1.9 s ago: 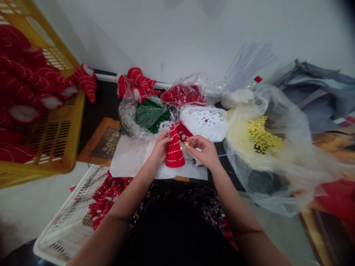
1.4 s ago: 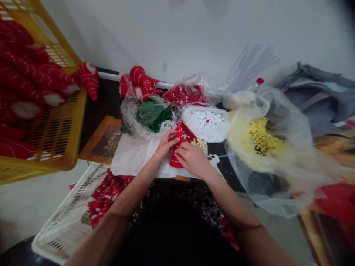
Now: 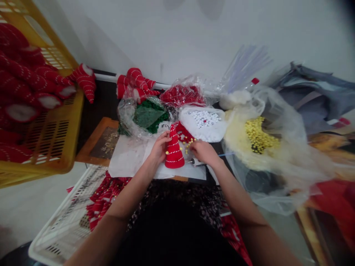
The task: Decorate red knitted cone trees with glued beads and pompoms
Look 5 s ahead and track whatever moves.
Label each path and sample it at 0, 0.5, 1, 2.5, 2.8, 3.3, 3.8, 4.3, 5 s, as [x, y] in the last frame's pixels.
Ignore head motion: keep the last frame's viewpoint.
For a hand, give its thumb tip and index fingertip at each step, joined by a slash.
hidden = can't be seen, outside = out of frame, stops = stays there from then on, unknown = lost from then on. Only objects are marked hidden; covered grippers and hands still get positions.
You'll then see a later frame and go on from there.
red knitted cone tree with white stitching: [174, 151] [174, 152] [175, 153] [167, 155] stops
small yellow pompom: [181, 149] [181, 149] hidden [174, 151] stops
small yellow pompom: [167, 153] [167, 153] [169, 154] [159, 156] [160, 156] [160, 155] [161, 156] stops
small yellow pompom: hidden hidden [180, 136] [167, 138] [167, 138] [167, 137] [168, 138] stops
small green pompom: hidden hidden hidden hidden [170, 126] [170, 142] [172, 143] stops
left hand: [172, 140]/[172, 133] [172, 140]/[172, 133] [175, 142]/[174, 134] [165, 143]/[164, 136] [166, 143]/[164, 137] [165, 143]/[164, 137] [166, 143]/[165, 137] stops
right hand: [195, 149]/[191, 151] [195, 147]/[191, 148] [184, 137]/[182, 136] [162, 122]/[160, 122] [169, 126]/[174, 127] [171, 144]/[168, 143] unknown

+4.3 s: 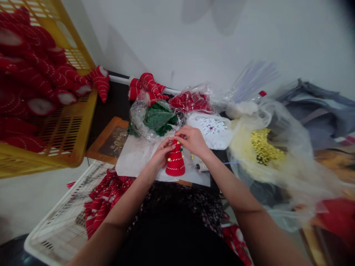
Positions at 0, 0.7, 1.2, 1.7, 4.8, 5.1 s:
red knitted cone tree with white stitching: hidden hidden hidden hidden [118, 139] [132, 148]
white hot glue gun: [216, 170] [216, 170] [216, 170] [216, 170] [218, 170] [228, 174]
small white pompom: hidden hidden [195, 140] [177, 155] hidden hidden
left hand: [177, 147]/[175, 141] [177, 147]/[174, 141] [177, 147]/[175, 141] [177, 148]/[175, 142] [104, 135]/[104, 140] unknown
right hand: [174, 137]/[173, 139] [206, 134]/[205, 133] [195, 138]/[196, 137] [179, 157]/[174, 158] [214, 177]/[219, 177] [216, 177]/[221, 184]

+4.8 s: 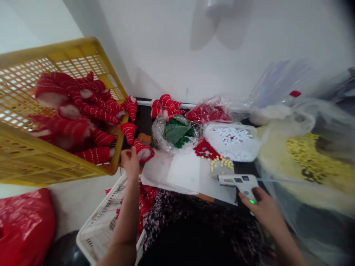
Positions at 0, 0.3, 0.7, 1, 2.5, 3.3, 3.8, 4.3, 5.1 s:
red knitted cone tree with white stitching: [143, 151] [154, 159] [172, 171] [190, 159] [191, 162] [191, 163] [191, 163] [191, 163] [197, 164]
white hot glue gun: [243, 185] [255, 189] [254, 188] [241, 188] [229, 186] [222, 184] [225, 177] [226, 180] [216, 191]
right hand: [240, 192]/[247, 194] [242, 192]/[249, 201] [240, 188]/[236, 189] [230, 188]/[224, 191] [220, 190]/[220, 191] [214, 187]/[215, 186] [218, 180]/[218, 191] [219, 183]/[220, 184] [211, 193]/[213, 195]

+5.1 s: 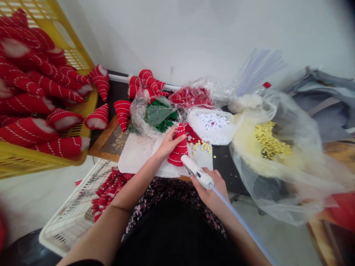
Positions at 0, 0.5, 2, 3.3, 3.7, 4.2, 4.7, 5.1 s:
white hot glue gun: [199, 174] [209, 174] [213, 160] [211, 156] [212, 154] [209, 152] stops
left hand: [186, 136]/[183, 131] [183, 134]/[181, 129] [180, 134]/[182, 130] [180, 138]/[180, 132] [178, 134]/[179, 132] [180, 137]/[181, 133] stops
right hand: [192, 175]/[194, 177] [200, 174]/[201, 177] [201, 163]/[198, 173] [196, 160]/[195, 157] [199, 158]/[198, 156] [195, 156]/[194, 153] [194, 156]/[192, 153] [194, 157]/[195, 155]

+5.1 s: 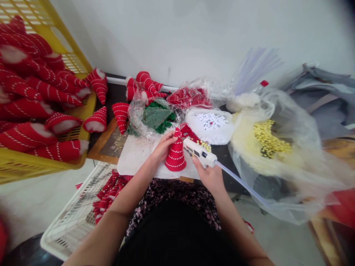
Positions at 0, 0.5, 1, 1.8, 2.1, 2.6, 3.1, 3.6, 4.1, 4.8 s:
white hot glue gun: [201, 154] [215, 167] [211, 174] stops
small yellow pompom: hidden hidden hidden [196, 150] [183, 151] stops
small yellow pompom: hidden hidden hidden hidden hidden [184, 146] [177, 151] [172, 155] stops
right hand: [192, 158]/[193, 156] [209, 168]/[216, 180] [212, 156]/[212, 152] [197, 151]/[196, 150] [184, 153]/[183, 153] [186, 150]/[181, 146] [173, 154]/[167, 152] [198, 147]/[196, 148] [186, 141]/[183, 145] [181, 140]/[179, 142]

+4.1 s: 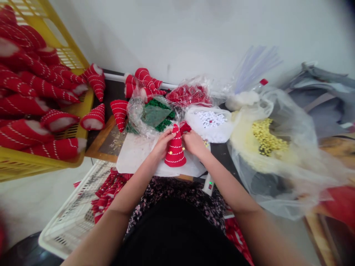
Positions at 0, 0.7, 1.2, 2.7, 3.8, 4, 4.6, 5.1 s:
small yellow pompom: [184, 149] [184, 149] [183, 150] [184, 149] [182, 147] [181, 146] [178, 146] [175, 145]
small yellow pompom: [171, 153] [170, 153] [170, 153] [170, 153] [168, 151] [168, 151] [168, 151] [162, 149]
small yellow pompom: hidden hidden hidden [180, 137] [176, 135] [175, 135] [176, 135] [169, 133]
small white pompom: hidden hidden hidden hidden hidden hidden [181, 150] [169, 147]
left hand: [177, 134]/[176, 132] [178, 135]/[177, 132] [177, 134]/[176, 131] [176, 135]/[175, 132] [173, 133]/[173, 130] [173, 133]/[172, 130] [173, 133]/[172, 130] [168, 130]/[170, 131]
right hand: [185, 139]/[183, 143] [180, 138]/[178, 140] [196, 132]/[194, 132] [188, 135]/[186, 135] [207, 125]/[204, 124] [206, 127]/[204, 125] [182, 149]/[180, 149] [192, 138]/[189, 139]

